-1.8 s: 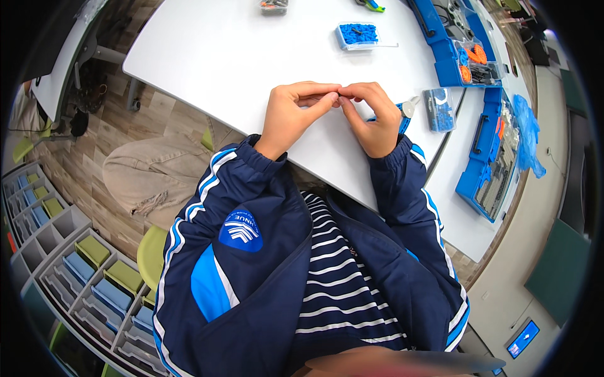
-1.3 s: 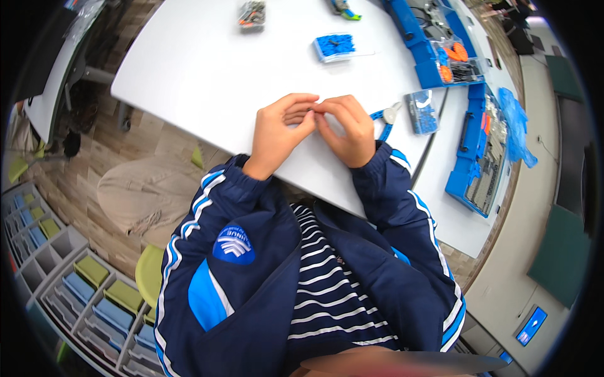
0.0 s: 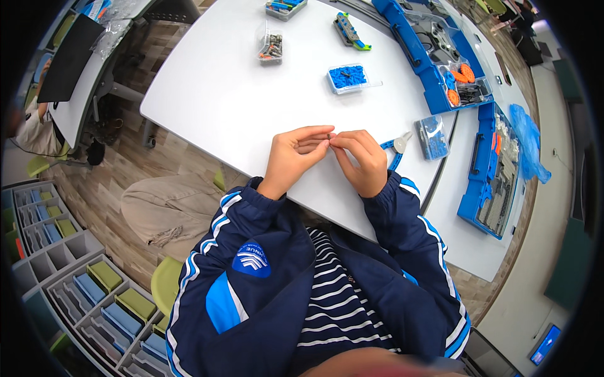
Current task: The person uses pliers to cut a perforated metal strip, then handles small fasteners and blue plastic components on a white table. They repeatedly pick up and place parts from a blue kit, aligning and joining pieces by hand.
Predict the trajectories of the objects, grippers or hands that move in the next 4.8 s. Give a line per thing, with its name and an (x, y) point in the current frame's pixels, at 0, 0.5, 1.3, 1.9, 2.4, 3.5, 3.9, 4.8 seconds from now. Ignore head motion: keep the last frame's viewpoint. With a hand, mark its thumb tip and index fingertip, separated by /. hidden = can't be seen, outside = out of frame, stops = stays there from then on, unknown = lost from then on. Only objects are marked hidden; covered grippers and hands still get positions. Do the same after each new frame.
left hand: (326, 143)/(331, 131) (327, 145)/(332, 131) (328, 145)/(334, 134) (328, 139)/(333, 132) (327, 136)/(334, 129) (334, 148)/(337, 138) (339, 154)/(338, 141) (335, 141)/(340, 135)

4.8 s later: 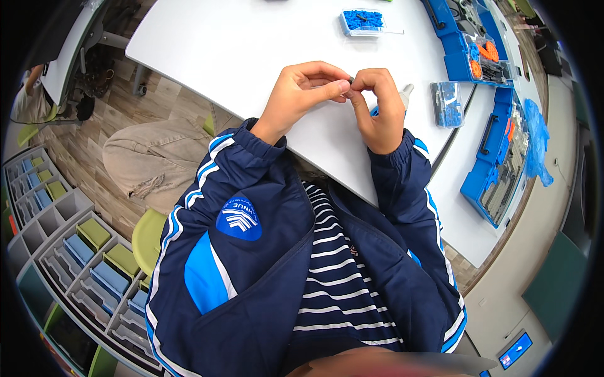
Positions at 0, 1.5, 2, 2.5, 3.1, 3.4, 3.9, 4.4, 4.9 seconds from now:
short gray axle pin: (351, 81) (346, 86) (345, 86) (345, 90) (343, 85) (342, 80) (360, 84) (378, 89) (400, 85)
left hand: (343, 84)/(349, 79) (337, 86)/(342, 72) (339, 85)/(343, 74) (338, 90)/(341, 75) (338, 82)/(338, 71) (338, 81)/(339, 70) (343, 92)/(346, 84) (374, 95)/(372, 86) (370, 65)/(364, 59)
right hand: (351, 89)/(356, 82) (353, 87)/(353, 75) (350, 90)/(353, 79) (349, 92)/(353, 85) (348, 89)/(348, 76) (344, 91)/(342, 75) (357, 85)/(352, 90) (386, 86)/(380, 105) (457, 95)/(442, 111)

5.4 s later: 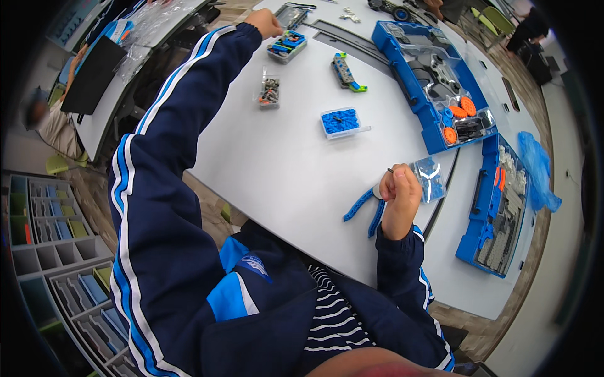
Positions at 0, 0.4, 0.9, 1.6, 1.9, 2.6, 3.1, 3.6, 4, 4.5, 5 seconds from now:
short gray axle pin: (390, 171) (383, 167) (351, 172) hidden hidden hidden hidden hidden hidden hidden hidden
short gray axle pin: (341, 121) (341, 121) (341, 121) (341, 121) (341, 121) (341, 121) (338, 143) (334, 165) (331, 183) (329, 183) (323, 181)
clear box of gray and orange fasteners: (270, 91) (270, 91) (270, 91) (271, 93) (266, 89) (257, 92) stops
left hand: (284, 32)/(277, 31) (272, 27)/(267, 27) (333, 174)/(344, 162) (274, 93)/(270, 91) (264, 92)/(261, 92) (316, 115)/(324, 108) (339, 119)/(342, 113) (325, 183)/(330, 174) (325, 185)/(331, 178) (323, 185)/(330, 178) (316, 184)/(321, 175)
right hand: (399, 169)/(391, 187) (389, 167)/(383, 183) (352, 181)/(350, 180) (352, 180)/(351, 177) (351, 181)/(348, 180) (352, 181)/(350, 181) (349, 180)/(349, 179) (339, 185)/(338, 172) (338, 187)/(337, 177) (336, 188)/(335, 181) (328, 185)/(326, 177)

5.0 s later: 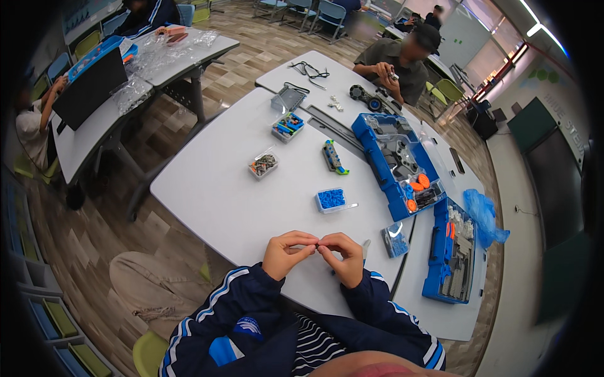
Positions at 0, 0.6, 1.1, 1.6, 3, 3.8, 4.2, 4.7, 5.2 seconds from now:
left hand: (312, 249)/(317, 241) (308, 248)/(313, 243) (309, 252)/(313, 247) (307, 252)/(310, 249) (312, 251)/(311, 251) (312, 250)/(309, 251) (312, 248)/(308, 248) (311, 242)/(308, 240) (315, 247)/(322, 236)
right hand: (322, 249)/(321, 243) (318, 249)/(316, 243) (319, 251)/(317, 244) (317, 253)/(315, 247) (319, 253)/(319, 248) (318, 251)/(317, 246) (317, 246)/(317, 244) (321, 242)/(319, 231) (322, 245)/(325, 234)

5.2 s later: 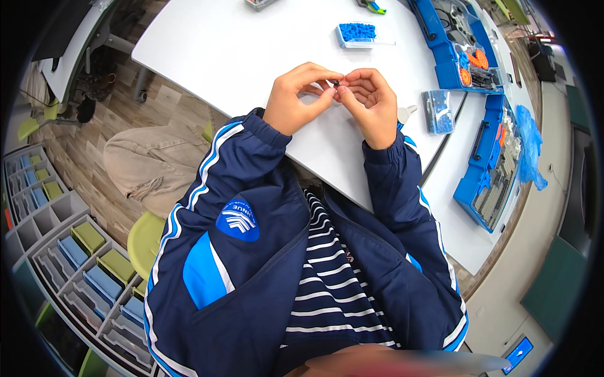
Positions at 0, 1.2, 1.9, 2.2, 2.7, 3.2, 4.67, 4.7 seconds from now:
short gray axle pin: (336, 86) (342, 100) (348, 115) (348, 92) (344, 66) (351, 87) (344, 97) (343, 94)
tiny black collar: (336, 86) (342, 100) (348, 119) (348, 92) (344, 66) (351, 88) (345, 98) (345, 94)
left hand: (330, 91)/(341, 76) (338, 110)/(337, 97) (339, 121)/(341, 112) (337, 121)/(339, 112) (338, 83)/(339, 62) (346, 81)/(348, 73) (335, 96)/(350, 76) (333, 96)/(351, 77)
right hand: (340, 89)/(346, 76) (349, 110)/(347, 94) (349, 127)/(350, 113) (347, 125)/(351, 117) (378, 86)/(382, 81) (362, 94)/(366, 82) (350, 99)/(348, 85) (349, 99)/(347, 85)

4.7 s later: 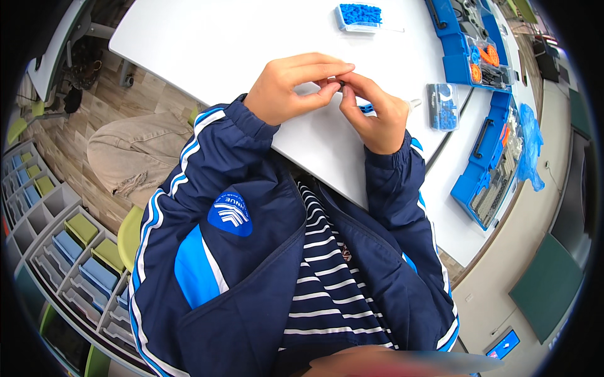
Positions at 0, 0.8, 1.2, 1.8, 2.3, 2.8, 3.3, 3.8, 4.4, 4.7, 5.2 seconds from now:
short gray axle pin: (342, 84) (340, 83) (339, 82) (294, 70) (228, 2) outside hidden hidden hidden hidden hidden
tiny black collar: (343, 84) hidden hidden hidden hidden hidden outside hidden hidden hidden hidden
left hand: (330, 86)/(351, 65) (341, 79)/(348, 76) (338, 83)/(340, 102) (294, 61)/(278, 91) (221, 9)/(237, 9) outside outside outside outside outside outside
right hand: (347, 89)/(345, 74) (351, 81)/(349, 69) (346, 85)/(346, 75) (384, 44)/(384, 33) (283, 43)/(313, 5) outside outside outside outside outside outside

